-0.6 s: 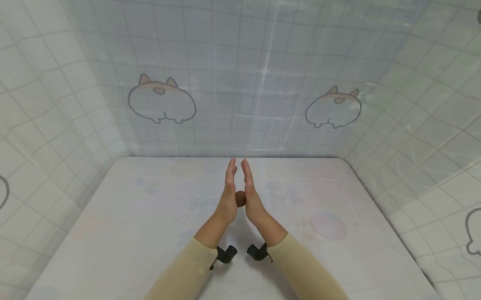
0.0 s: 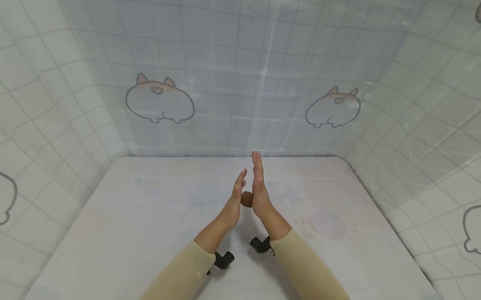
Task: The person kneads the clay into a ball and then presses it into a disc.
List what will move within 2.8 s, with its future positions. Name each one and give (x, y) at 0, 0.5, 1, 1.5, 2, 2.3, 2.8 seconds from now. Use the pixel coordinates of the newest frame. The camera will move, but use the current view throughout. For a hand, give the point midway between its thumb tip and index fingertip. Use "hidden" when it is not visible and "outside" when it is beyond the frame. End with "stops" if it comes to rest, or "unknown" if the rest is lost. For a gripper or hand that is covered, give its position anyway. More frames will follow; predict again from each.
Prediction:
left hand: (234, 176) (226, 163) (230, 172) (224, 169) (230, 172) (230, 171) (225, 166)
right hand: (252, 165) (244, 171) (249, 170) (244, 177) (253, 169) (250, 167) (245, 170)

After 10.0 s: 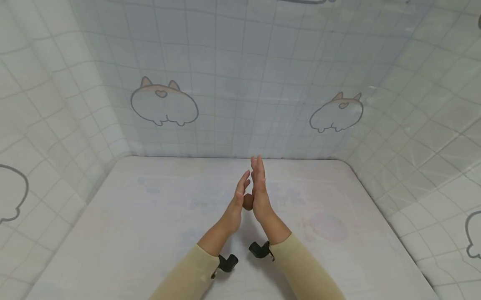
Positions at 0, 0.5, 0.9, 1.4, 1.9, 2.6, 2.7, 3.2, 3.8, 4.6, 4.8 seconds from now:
left hand: (236, 180) (223, 169) (230, 173) (236, 179) (229, 170) (236, 179) (235, 179) (223, 170) (230, 173) (228, 174) (234, 180)
right hand: (255, 167) (243, 174) (253, 172) (259, 166) (248, 176) (257, 167) (255, 168) (246, 177) (249, 172) (247, 174) (251, 171)

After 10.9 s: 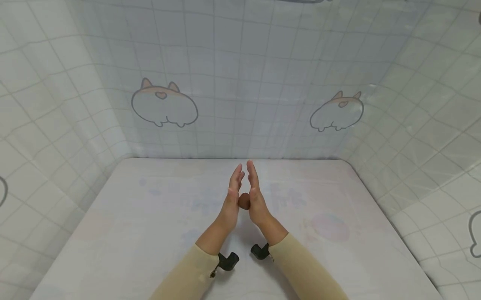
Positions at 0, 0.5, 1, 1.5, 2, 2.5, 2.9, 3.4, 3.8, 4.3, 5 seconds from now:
left hand: (228, 176) (224, 169) (233, 178) (232, 179) (223, 168) (230, 176) (235, 183) (224, 176) (223, 173) (230, 180) (227, 175)
right hand: (246, 177) (244, 186) (249, 176) (247, 173) (241, 185) (247, 181) (250, 176) (245, 182) (244, 187) (251, 176) (250, 186)

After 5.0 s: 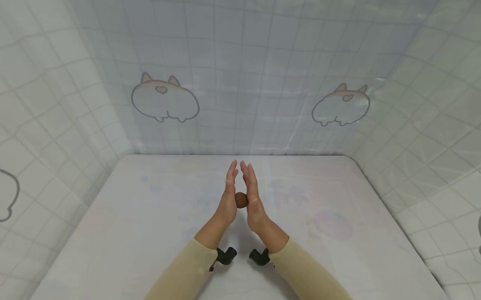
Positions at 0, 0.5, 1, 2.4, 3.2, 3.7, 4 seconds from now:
left hand: (225, 170) (230, 177) (231, 171) (226, 169) (226, 172) (231, 179) (229, 174)
right hand: (247, 181) (250, 167) (250, 174) (244, 172) (243, 179) (245, 172) (245, 175)

